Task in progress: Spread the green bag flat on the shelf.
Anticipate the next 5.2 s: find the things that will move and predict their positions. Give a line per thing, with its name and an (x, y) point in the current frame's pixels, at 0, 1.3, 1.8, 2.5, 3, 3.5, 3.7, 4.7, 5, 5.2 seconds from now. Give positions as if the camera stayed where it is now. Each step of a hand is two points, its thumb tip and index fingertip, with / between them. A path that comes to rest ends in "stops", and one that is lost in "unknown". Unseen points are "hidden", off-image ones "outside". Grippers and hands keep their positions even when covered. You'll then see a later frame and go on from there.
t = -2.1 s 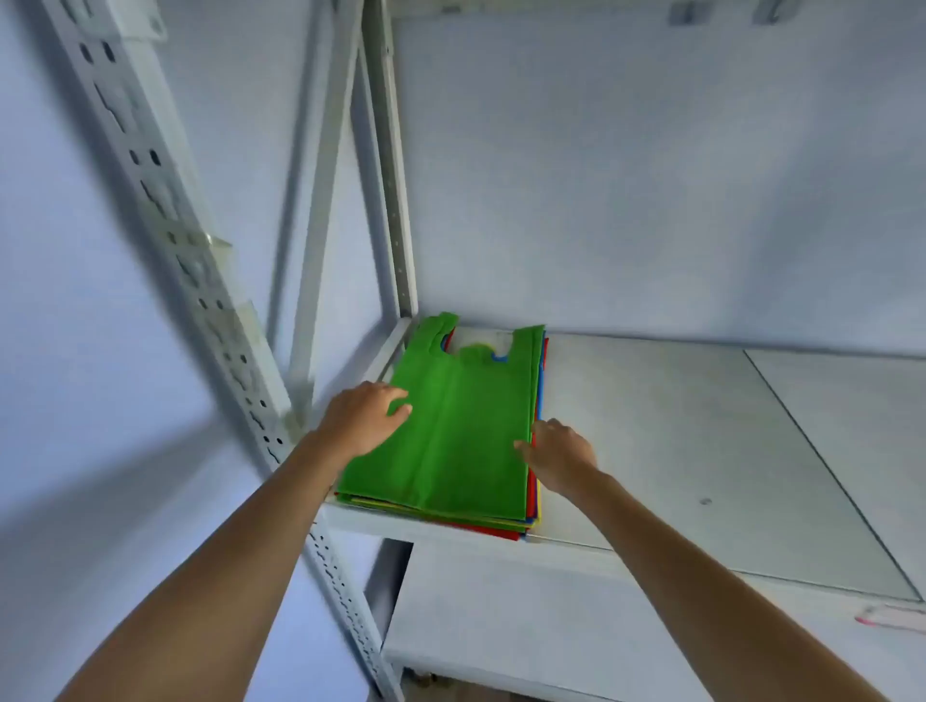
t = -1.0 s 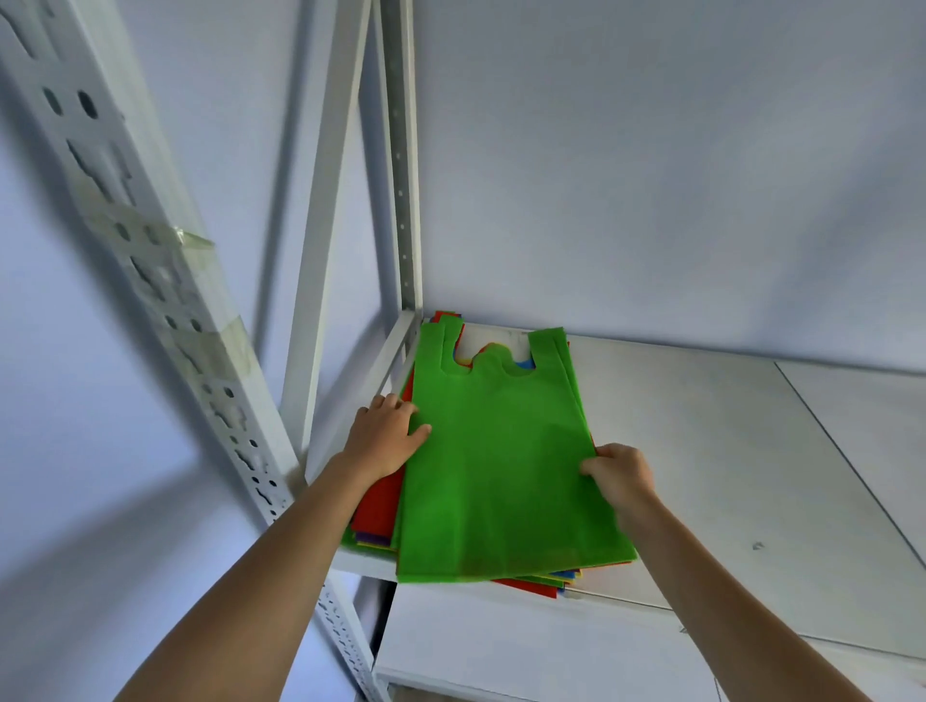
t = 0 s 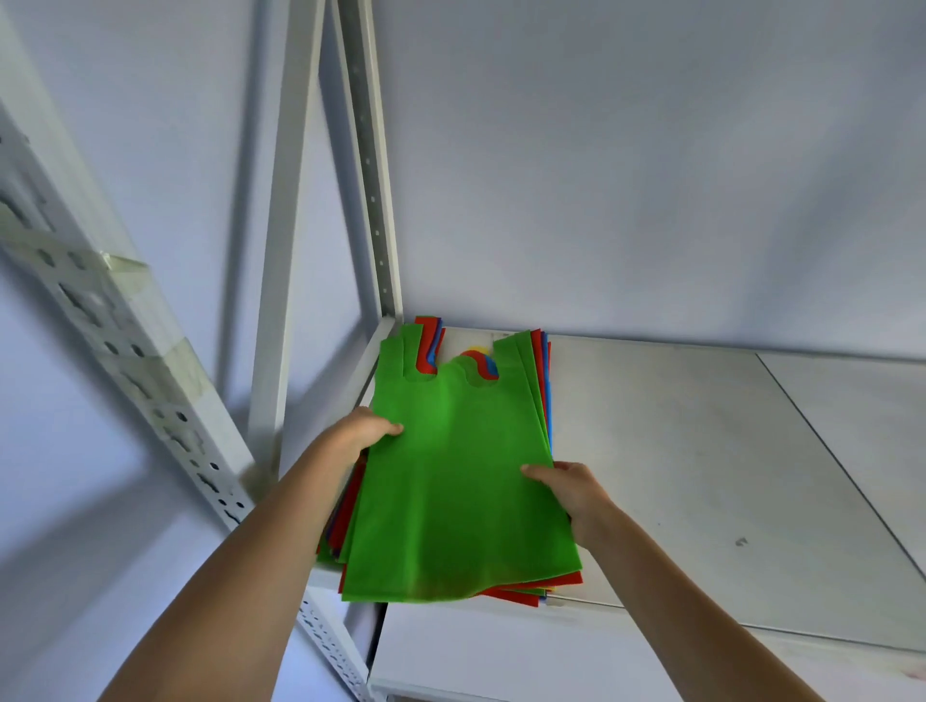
green fabric bag: (460, 478) (451, 480) (451, 481) (453, 481) (494, 449) (594, 493) (688, 407) (674, 496) (667, 492) (667, 492)
left hand: (403, 429)/(387, 427) (382, 408)/(374, 377) (399, 423)/(375, 396) (399, 421)/(368, 399) (433, 413)/(453, 444) (514, 386)/(516, 388) (588, 306)/(591, 313) (589, 405)/(561, 394) (593, 401)/(562, 397) (595, 398)/(561, 396)
right hand: (521, 476)/(527, 477) (534, 481)/(543, 461) (541, 477)/(535, 458) (536, 477)/(522, 464) (566, 457)/(553, 443) (684, 493)/(658, 491) (778, 394)/(757, 398) (751, 513)/(761, 525) (745, 515)/(764, 535) (744, 511)/(769, 538)

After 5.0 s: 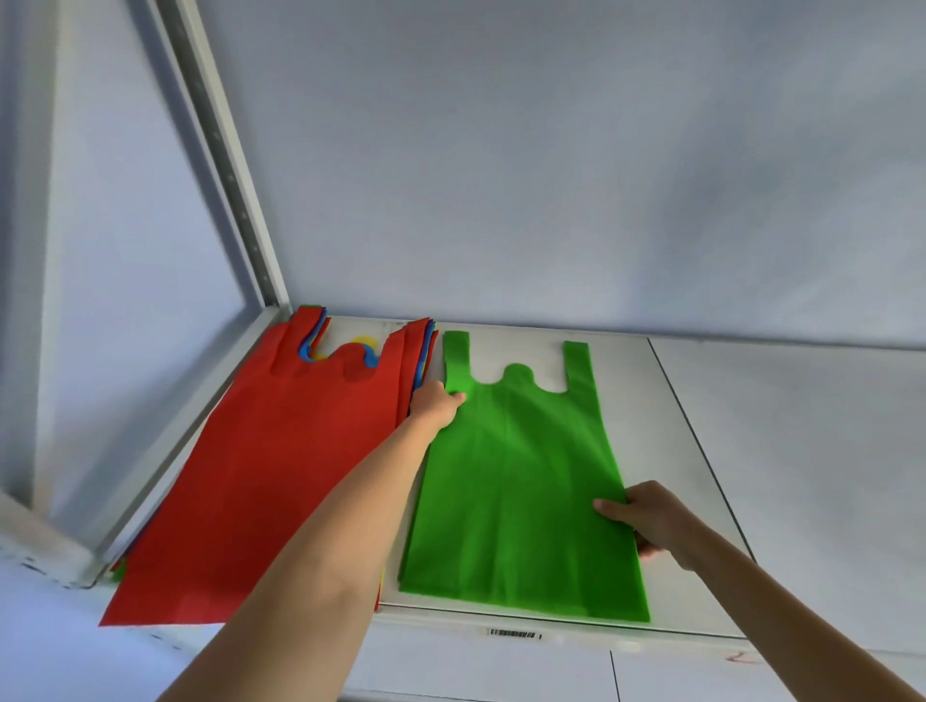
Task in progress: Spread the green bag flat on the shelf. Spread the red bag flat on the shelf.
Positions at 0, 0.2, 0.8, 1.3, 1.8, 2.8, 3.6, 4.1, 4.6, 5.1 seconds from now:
red fabric bag: (275, 470) (275, 470) (275, 470) (286, 473) (284, 474) (307, 460) (344, 494) (521, 451) (858, 338) (725, 490)
left hand: (463, 392)/(439, 388) (465, 389)/(438, 387) (271, 370)/(269, 387) (267, 414)/(247, 414) (270, 416)/(244, 427) (263, 393)/(238, 393) (298, 409)/(298, 417) (446, 315)/(447, 327) (728, 219)/(735, 208) (662, 412)/(642, 407)
right hand: (593, 506)/(609, 525) (592, 502)/(616, 528) (423, 420)/(434, 420) (386, 435)/(405, 426) (371, 437)/(378, 417) (370, 421)/(359, 405) (408, 510)/(403, 494) (614, 435)/(602, 410) outside (853, 511)/(835, 496)

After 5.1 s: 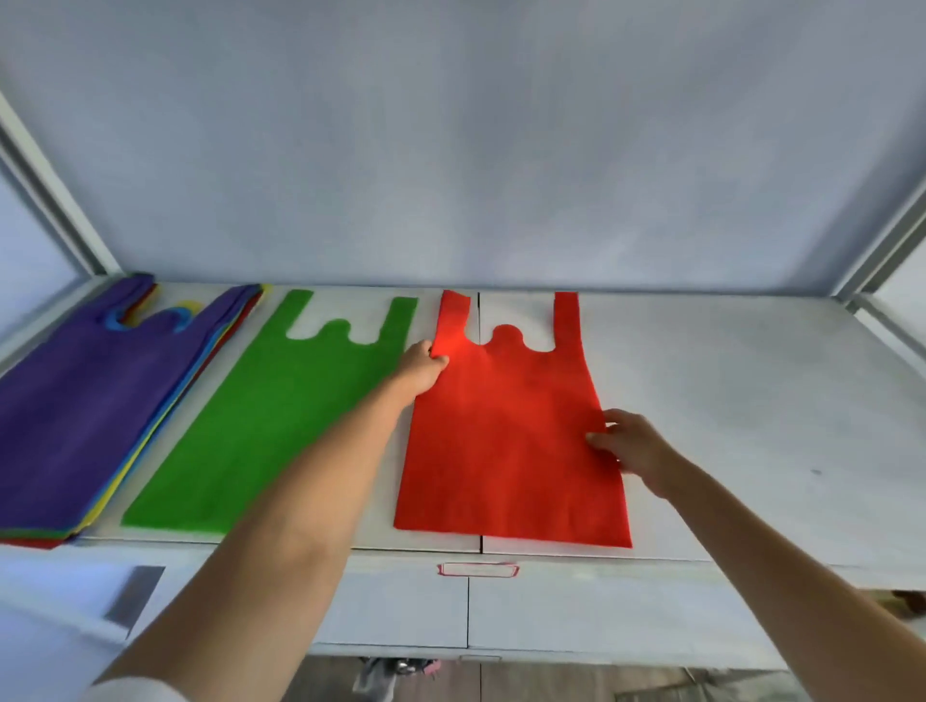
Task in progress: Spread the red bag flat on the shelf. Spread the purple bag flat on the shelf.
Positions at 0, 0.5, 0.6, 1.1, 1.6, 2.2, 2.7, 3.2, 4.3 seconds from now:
purple fabric bag: (94, 398) (94, 398) (94, 398) (94, 398) (94, 398) (60, 413) (65, 414) (53, 429) (582, 405)
left hand: (447, 359)/(439, 356) (427, 366)/(416, 368) (417, 362)/(415, 369) (154, 312)/(160, 322) (3, 394)/outside (26, 394)/(18, 382) (13, 386)/(6, 373) (21, 376)/(43, 389) (463, 264)/(473, 270)
right hand: (588, 439)/(587, 427) (579, 436)/(594, 423) (583, 434)/(604, 423) (316, 354)/(324, 330) (122, 413)/(168, 404) (117, 402)/(138, 393) (130, 398)/(129, 385) (111, 424)/(102, 409) (707, 382)/(679, 341)

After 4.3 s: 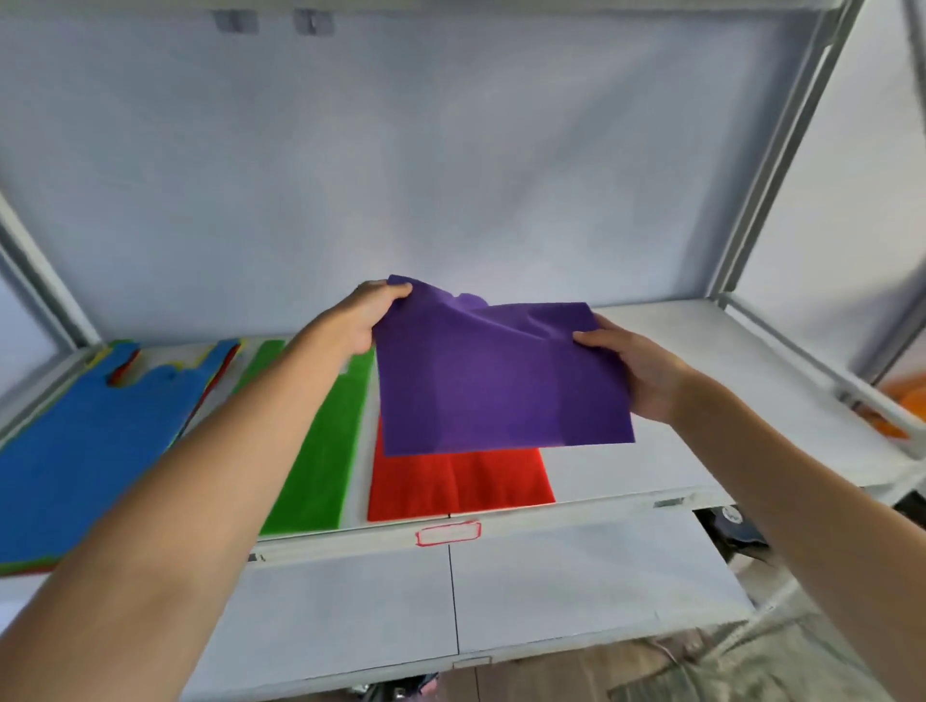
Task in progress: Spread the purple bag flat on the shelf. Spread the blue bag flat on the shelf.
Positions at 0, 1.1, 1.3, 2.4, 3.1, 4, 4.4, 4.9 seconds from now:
purple fabric bag: (503, 373) (624, 419) (627, 417) (612, 402) stops
blue fabric bag: (87, 456) (87, 456) (87, 456) (87, 456) (87, 456) (87, 456) (200, 472) (210, 471)
left hand: (411, 290)/(418, 292) (561, 394)/(557, 389) (562, 393)/(554, 389) (529, 346)/(531, 355) (218, 397)/(214, 393) outside (47, 422)/(24, 442) (63, 424)/(53, 418)
right hand: (572, 340)/(553, 319) (699, 422)/(687, 413) (699, 422)/(692, 411) (680, 372)/(677, 365) (362, 389)/(375, 372) (144, 437)/(179, 445) (168, 445)/(187, 443) (157, 442)/(169, 441)

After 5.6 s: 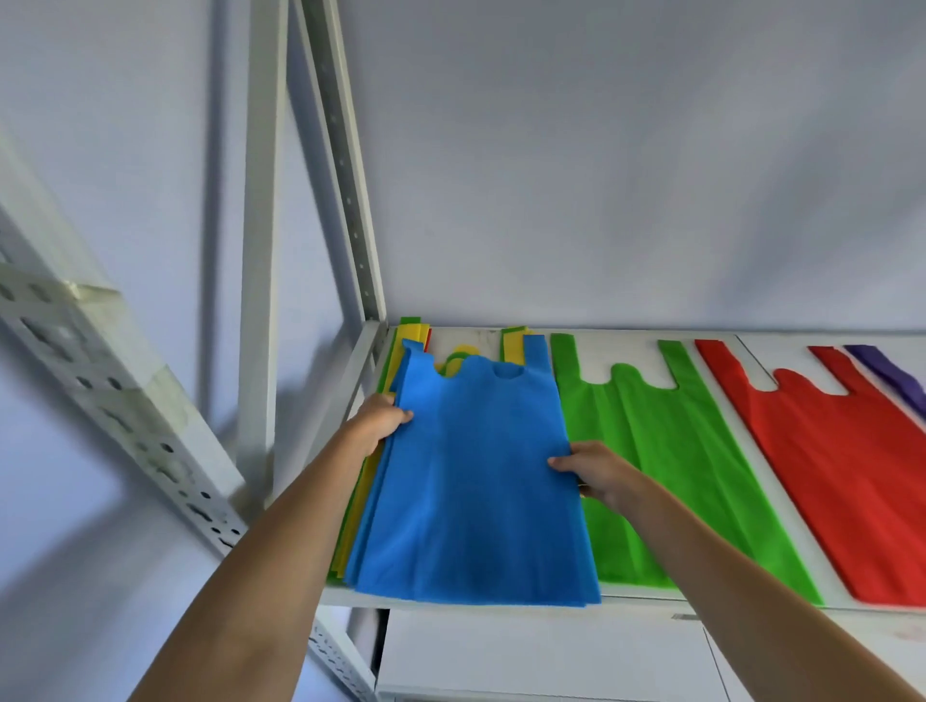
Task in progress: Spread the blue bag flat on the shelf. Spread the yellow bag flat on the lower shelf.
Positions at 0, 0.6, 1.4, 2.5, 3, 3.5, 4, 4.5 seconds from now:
blue fabric bag: (475, 478) (511, 456) outside outside outside outside outside outside
left hand: (411, 413)/(410, 414) (432, 362)/(443, 357) outside outside outside outside outside (858, 461)/(808, 461)
right hand: (548, 466)/(542, 462) (588, 434)/(586, 431) outside outside outside outside outside outside

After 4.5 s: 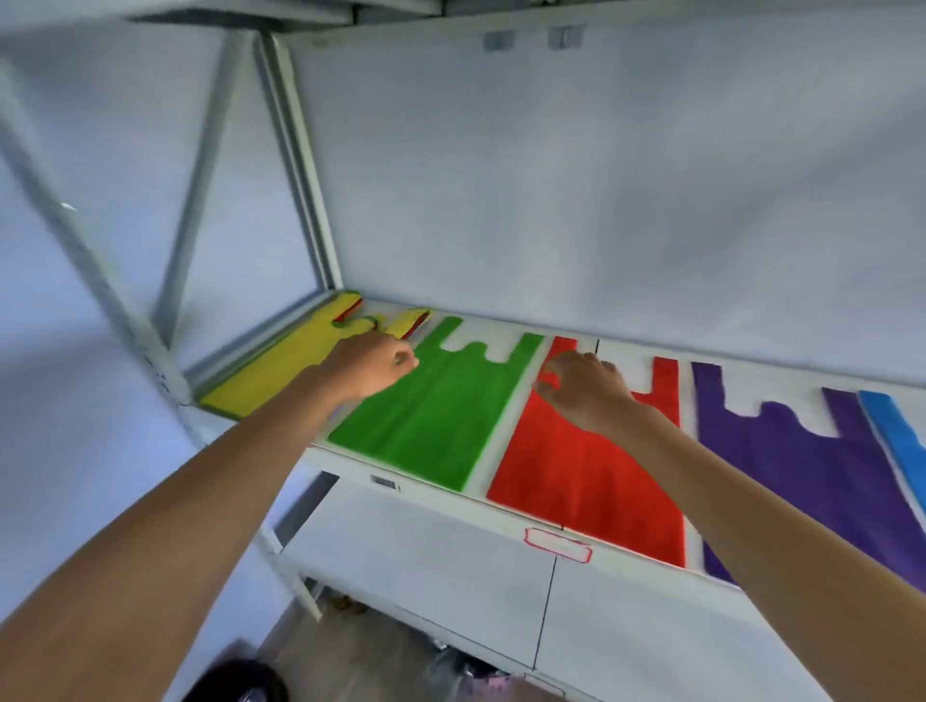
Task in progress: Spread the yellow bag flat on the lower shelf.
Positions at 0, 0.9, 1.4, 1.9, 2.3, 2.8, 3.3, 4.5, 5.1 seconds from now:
yellow fabric bag: (289, 365) (289, 365) (306, 375) (292, 389) (246, 445) (175, 646) (272, 586) (352, 534) (301, 539)
left hand: (416, 360)/(411, 364) (254, 353)/(256, 357) (284, 355)/(281, 349) (279, 355)/(281, 364) (234, 391)/(244, 396) (176, 567)/(193, 566) (284, 519)/(291, 513) (352, 498)/(350, 484) (324, 517)/(330, 505)
right hand: (536, 379)/(544, 367) (332, 370)/(357, 372) (354, 378)/(366, 378) (332, 394)/(349, 400) (297, 449)/(313, 450) (239, 675)/(254, 664) (326, 588)/(341, 586) (393, 560)/(412, 545) (376, 550)/(391, 537)

